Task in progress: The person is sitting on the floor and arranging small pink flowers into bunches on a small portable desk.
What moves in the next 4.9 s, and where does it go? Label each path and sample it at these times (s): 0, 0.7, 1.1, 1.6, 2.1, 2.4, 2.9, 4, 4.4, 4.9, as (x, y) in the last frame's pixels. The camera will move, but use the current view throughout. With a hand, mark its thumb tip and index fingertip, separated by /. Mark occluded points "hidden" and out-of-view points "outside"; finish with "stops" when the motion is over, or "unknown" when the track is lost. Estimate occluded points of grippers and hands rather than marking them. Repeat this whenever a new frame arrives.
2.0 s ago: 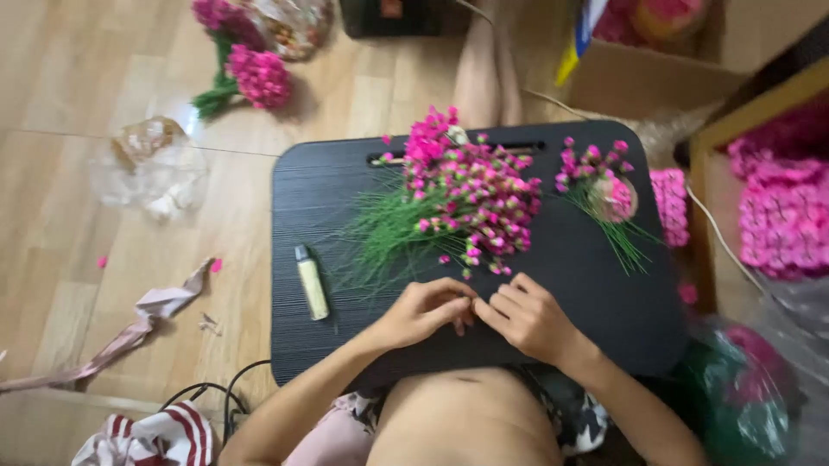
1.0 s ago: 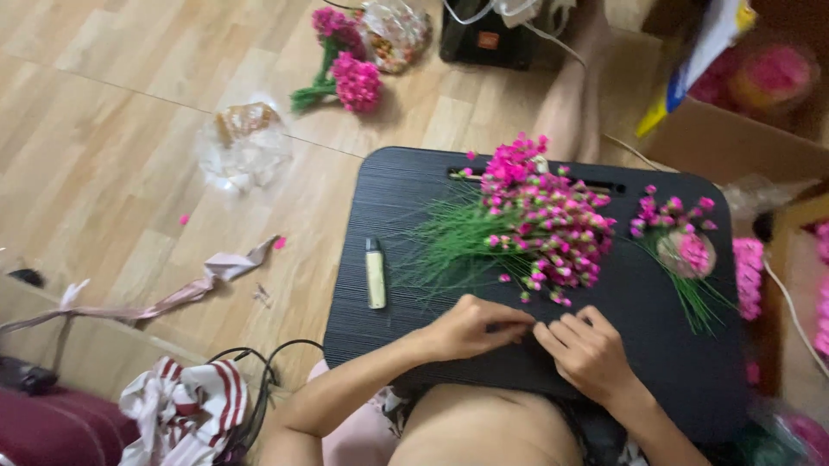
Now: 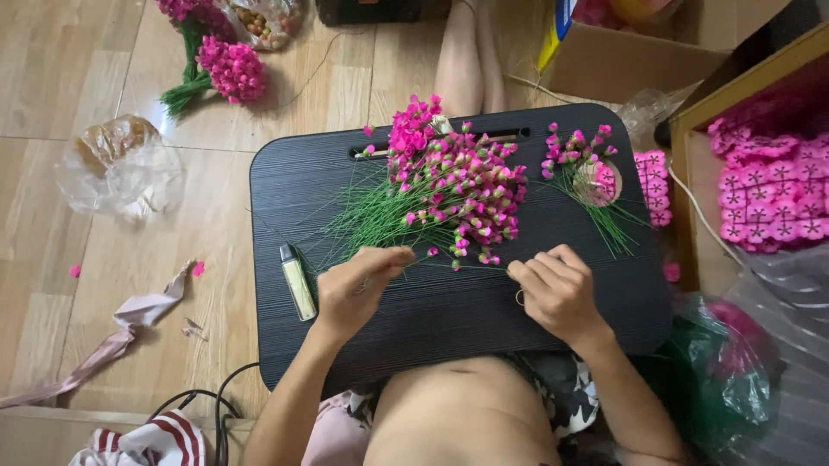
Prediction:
small sprig of pink flowers: hidden hidden hidden (555, 194) (470, 281) (464, 285) (464, 298) (456, 305) (439, 327) (434, 334)
left hand: (394, 260)/(407, 249) (420, 210)/(417, 207) (421, 218)/(411, 212) (427, 256)/(429, 249) (461, 298)/(458, 252) (455, 295)/(458, 271) (461, 312)/(465, 293) (449, 301)/(447, 304) (404, 329)/(409, 325) (381, 337)/(385, 342)
right hand: (528, 265)/(510, 272) (571, 208)/(576, 200) (559, 194)/(565, 187) (559, 202)/(564, 201) (481, 279)/(470, 279) (475, 287)/(470, 285) (478, 295)/(464, 287) (478, 296)/(465, 305) (477, 309)/(480, 322) (501, 312)/(499, 326)

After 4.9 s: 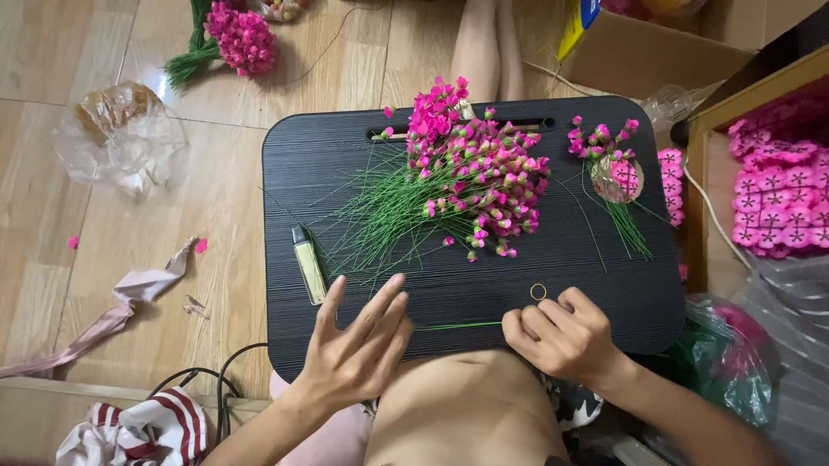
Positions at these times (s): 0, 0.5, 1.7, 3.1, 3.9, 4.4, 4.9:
small sprig of pink flowers: (456, 325) (463, 310) (464, 346) (440, 274) (450, 273) hidden hidden
left hand: (403, 326)/(405, 331) (416, 307)/(420, 305) (418, 350)/(424, 356) (479, 312)/(490, 300) (471, 294)/(480, 306) (420, 211)/(428, 210) (439, 197)/(427, 198)
right hand: (526, 306)/(521, 320) (528, 298)/(521, 303) (517, 325)/(517, 332) (477, 328)/(478, 336) (472, 336)/(470, 341) (580, 261)/(578, 260) (564, 198)/(571, 192)

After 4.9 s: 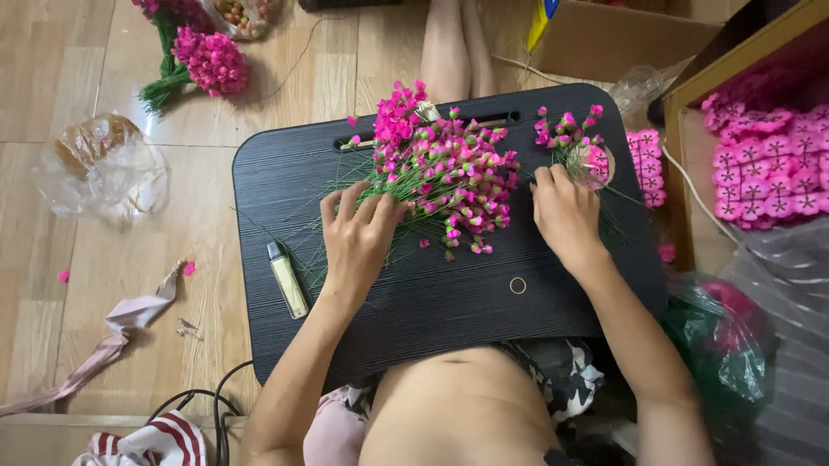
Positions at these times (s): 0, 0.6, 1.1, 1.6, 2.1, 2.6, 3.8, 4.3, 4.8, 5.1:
green wire stem with pink bud: hidden (545, 211) (458, 274) (463, 283) (462, 282) (455, 283) (470, 275) (479, 264) (453, 297) (433, 322)
left hand: (404, 200)/(391, 203) (351, 216)/(355, 216) (450, 281)/(454, 276) (450, 289)/(456, 283) (431, 279)/(442, 280) (386, 278)/(403, 282) (445, 167)/(434, 146) (394, 159)/(392, 151) (440, 326)/(433, 317) (427, 327)/(417, 312)
right hand: (535, 189)/(541, 182) (560, 234)/(555, 223) (466, 280)/(469, 281) (487, 271)/(475, 282) (495, 273)/(493, 285) (526, 275)/(512, 285) (488, 294)/(501, 302) (482, 280)/(497, 286) (447, 334)/(423, 342) (436, 327)/(443, 328)

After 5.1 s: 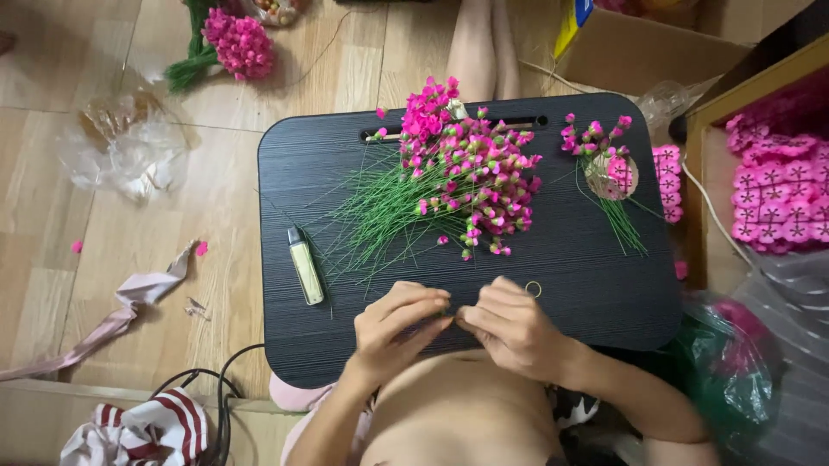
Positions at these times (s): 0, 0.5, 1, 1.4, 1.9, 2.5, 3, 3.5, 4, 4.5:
green wire stem with pink bud: (456, 315) (468, 318) (468, 320) (465, 319) (460, 308) (465, 253) hidden hidden hidden hidden
small bunch of pink flowers: hidden hidden hidden hidden hidden hidden hidden (583, 175) (597, 189) (552, 232)
left hand: (450, 319)/(442, 303) (457, 325)/(460, 322) (453, 334)/(457, 326) (448, 329)/(444, 327) (407, 317)/(414, 307) (445, 175)/(441, 171) (480, 149)/(477, 142) (459, 182)/(473, 177) (471, 253)/(485, 246) (534, 254)/(533, 211)
right hand: (458, 320)/(464, 322) (489, 302)/(470, 310) (484, 304)/(486, 312) (485, 301)/(485, 308) (523, 292)/(510, 309) (467, 306)/(482, 315) (598, 194)/(628, 177) (598, 204)/(601, 203) (613, 219)/(614, 225) (579, 253)/(569, 262)

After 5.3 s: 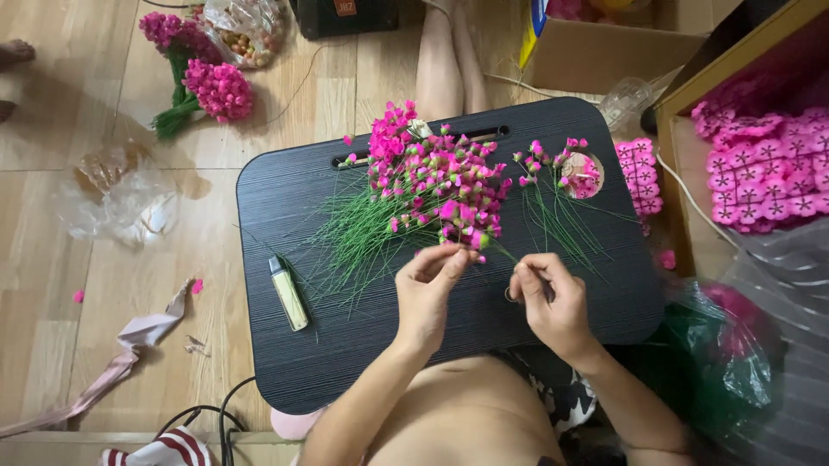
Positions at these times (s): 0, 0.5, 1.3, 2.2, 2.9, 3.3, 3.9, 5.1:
small bunch of pink flowers: (482, 242) (457, 248) (449, 265) (414, 272) (439, 270) (423, 270) (426, 278) (417, 258)
left hand: (467, 256)/(463, 245) (475, 267)/(469, 260) (451, 275)/(469, 271) (420, 270)/(433, 273) (444, 272)/(447, 289) (446, 272)/(448, 270) (444, 282)/(445, 286) (432, 252)/(431, 255)
right hand: (524, 264)/(514, 272) (478, 276)/(473, 279) (458, 294)/(460, 313) (441, 326)/(437, 336) (445, 305)/(429, 311) (449, 298)/(445, 324) (436, 295)/(434, 326) (438, 302)/(436, 334)

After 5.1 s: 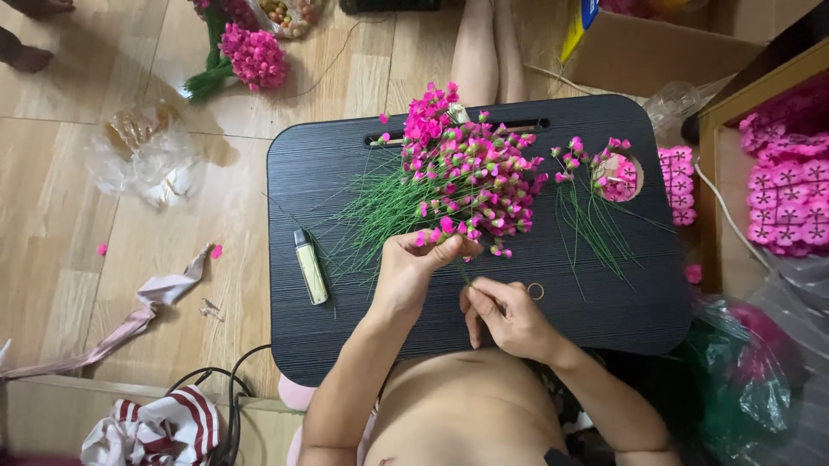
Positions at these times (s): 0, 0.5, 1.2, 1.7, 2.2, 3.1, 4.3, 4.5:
small bunch of pink flowers: (452, 243) (460, 249) (448, 256) (451, 273) (456, 288) (457, 345) (483, 312) (481, 315)
left hand: (470, 238)/(467, 242) (485, 276)/(491, 262) (475, 261)/(470, 256) (476, 275)/(472, 271) (477, 297)/(472, 287) (446, 331)/(465, 324) (461, 306)/(456, 300) (458, 304)/(455, 297)
right hand: (469, 290)/(462, 322) (483, 297)/(477, 329) (464, 286)/(453, 316) (472, 298)/(466, 334) (496, 298)/(487, 327) (507, 332)/(528, 354) (503, 310)/(503, 331) (510, 318)/(508, 333)

